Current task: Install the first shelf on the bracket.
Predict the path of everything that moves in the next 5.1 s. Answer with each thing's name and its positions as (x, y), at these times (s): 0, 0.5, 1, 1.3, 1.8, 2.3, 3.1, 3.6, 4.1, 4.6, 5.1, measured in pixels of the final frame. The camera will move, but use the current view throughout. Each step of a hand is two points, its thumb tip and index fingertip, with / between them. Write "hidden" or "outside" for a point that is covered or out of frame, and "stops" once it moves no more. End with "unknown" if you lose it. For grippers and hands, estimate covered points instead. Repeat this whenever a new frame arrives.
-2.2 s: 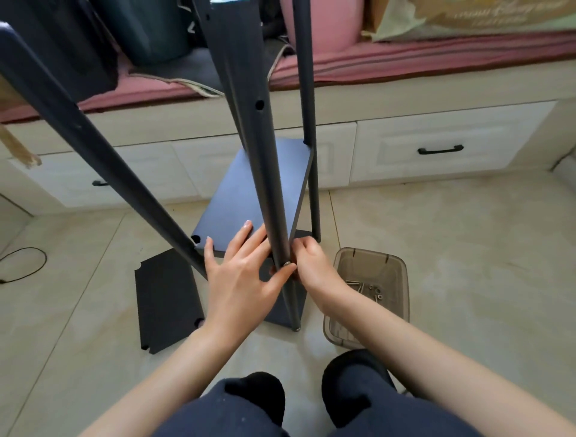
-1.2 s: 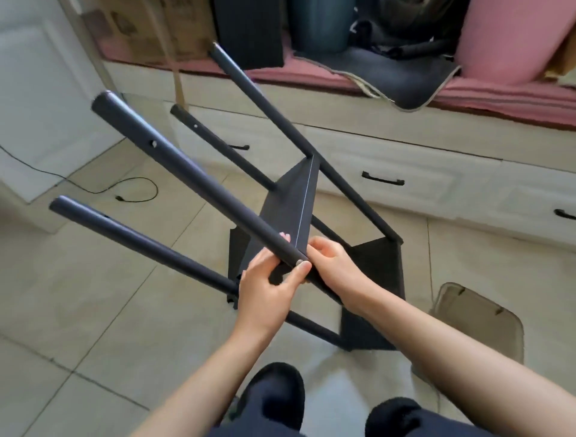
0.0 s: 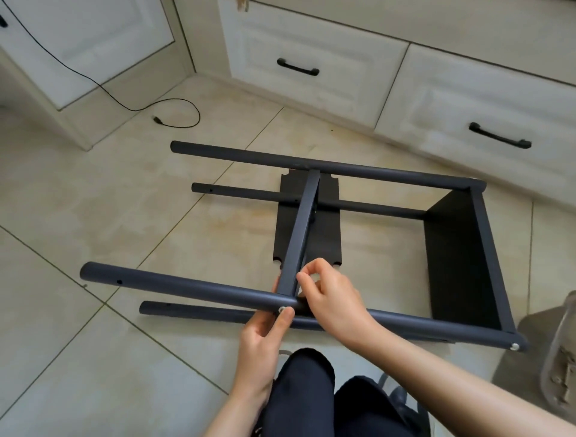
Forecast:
black metal shelf rack: (298, 237) (297, 241) (298, 244) (298, 243) (290, 240) (287, 239) (289, 218) (289, 219) (294, 220) (287, 221) (284, 223)
left hand: (294, 310)/(294, 299) (289, 324)/(286, 306) (287, 330)/(286, 318) (293, 328)/(287, 301) (295, 321)/(277, 284) (287, 313)/(247, 342) (291, 318)/(297, 249) (288, 326)/(276, 262) (285, 332)/(278, 267) (285, 335)/(274, 271) (288, 335)/(273, 271)
right hand: (299, 270)/(300, 278) (315, 252)/(303, 264) (286, 222)/(299, 240) (289, 229)/(300, 235) (279, 226)/(290, 232) (274, 220)/(288, 241) (327, 154)/(312, 152) (297, 176)/(312, 163) (304, 177)/(323, 168) (298, 173)/(326, 168) (298, 174)/(325, 171)

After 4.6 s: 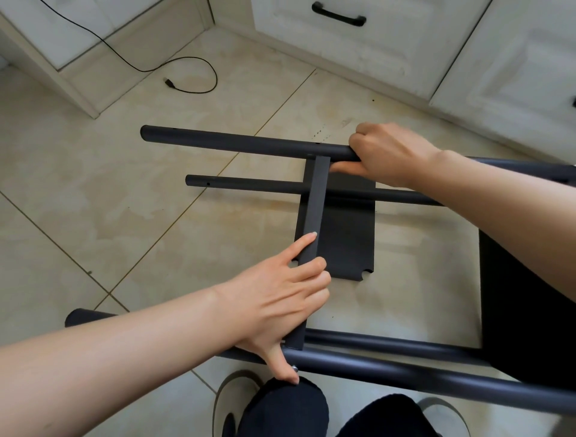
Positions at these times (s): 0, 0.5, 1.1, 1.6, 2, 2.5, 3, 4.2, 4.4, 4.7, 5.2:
left hand: (300, 377)/(291, 291) (303, 379)/(290, 293) (313, 362)/(336, 260) (310, 357)/(323, 264) (311, 356)/(323, 265) (310, 360)/(323, 270) stops
right hand: (330, 163)/(366, 156) (330, 164)/(365, 161) (348, 260)/(331, 262) (316, 313)/(313, 316) (304, 328)/(311, 332) (298, 322)/(296, 333) (298, 322)/(305, 332) (303, 325)/(311, 335) (297, 326)/(301, 332) (304, 325)/(312, 335) (303, 327)/(311, 335)

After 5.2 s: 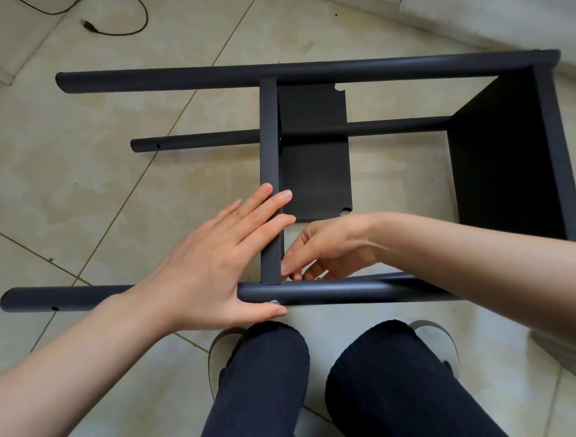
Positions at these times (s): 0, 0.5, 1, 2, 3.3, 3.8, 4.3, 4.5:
black metal shelf rack: (270, 178) (271, 179) (271, 178) (271, 178) (270, 204) (270, 191) (274, 179) (282, 140)
left hand: (289, 304)/(289, 214) (291, 305)/(291, 214) (291, 306)/(292, 214) (291, 305)/(293, 215) (228, 324)/(233, 329) (229, 292)/(244, 295) (204, 279)/(220, 274) (162, 262)/(187, 236)
right hand: (278, 275)/(286, 282) (277, 276)/(284, 282) (274, 276)/(281, 283) (276, 273)/(279, 284) (328, 198)/(313, 199) (316, 97)/(314, 58) (364, 66)/(345, 53) (405, 4)/outside

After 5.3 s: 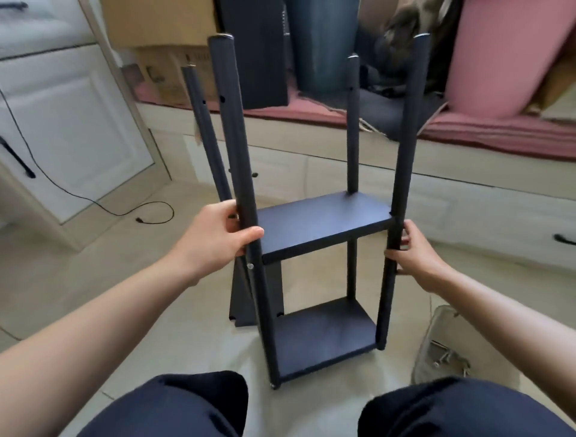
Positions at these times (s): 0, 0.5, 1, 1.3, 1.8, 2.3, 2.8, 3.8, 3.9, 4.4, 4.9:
black metal shelf rack: (317, 223) (387, 235) (395, 242) (383, 253) (398, 257) (383, 252) (382, 254) (384, 256) (382, 254) (376, 254) (389, 257)
left hand: (260, 231)/(256, 224) (327, 227)/(327, 217) (311, 227)/(314, 215) (295, 245)/(298, 232) (373, 289)/(348, 285) (414, 304)/(443, 262) (396, 298)/(448, 270) (473, 332)/(447, 276) (470, 326)/(446, 281) (463, 318)/(439, 284) (461, 313)/(438, 286)
right hand: (388, 252)/(389, 226) (462, 273)/(462, 261) (468, 305)/(463, 306) (459, 321)/(454, 314) (505, 263)/(496, 255) (509, 263)/(497, 251) (508, 267)/(499, 257) (503, 271)/(492, 263) (504, 273)/(492, 265) (502, 374)/(493, 367) (455, 377)/(451, 369)

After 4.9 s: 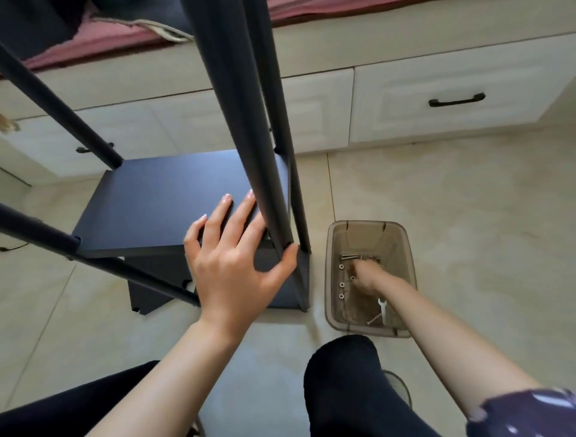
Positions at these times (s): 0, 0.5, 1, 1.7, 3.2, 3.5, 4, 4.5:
black metal shelf rack: (180, 203) (182, 203) (170, 205) (154, 210) (173, 203) stops
silver bolt: hidden (360, 262) (339, 262) (307, 254) (292, 250) stops
left hand: (284, 234)/(263, 211) (284, 234)/(264, 212) (290, 243)/(267, 212) (244, 265)/(255, 265) (268, 229)/(281, 234) stops
right hand: (355, 280)/(354, 272) (370, 283)/(360, 274) (345, 265)/(344, 262) (317, 265)/(307, 259) (294, 251)/(288, 248) (293, 250)/(290, 247) (293, 261)/(294, 251) (295, 257)/(291, 262)

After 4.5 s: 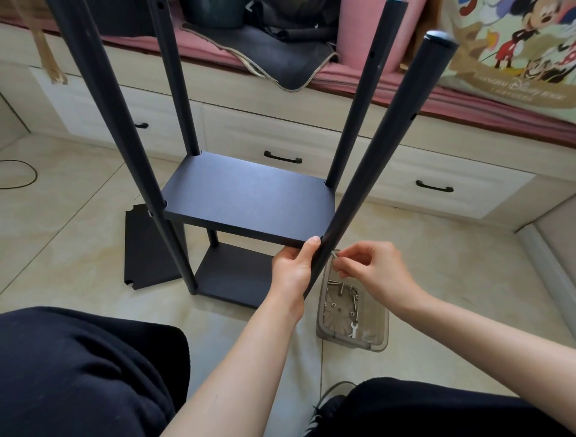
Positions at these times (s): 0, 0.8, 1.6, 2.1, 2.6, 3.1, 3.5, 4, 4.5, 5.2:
right hand: (335, 261)/(335, 262) (334, 253)/(337, 264) (331, 254)/(334, 256) (331, 253)/(334, 261) (332, 251)/(339, 260) (329, 251)/(337, 247) (330, 256)/(334, 223) (332, 254)/(336, 238) (333, 258)/(331, 231) (332, 253)/(329, 233)

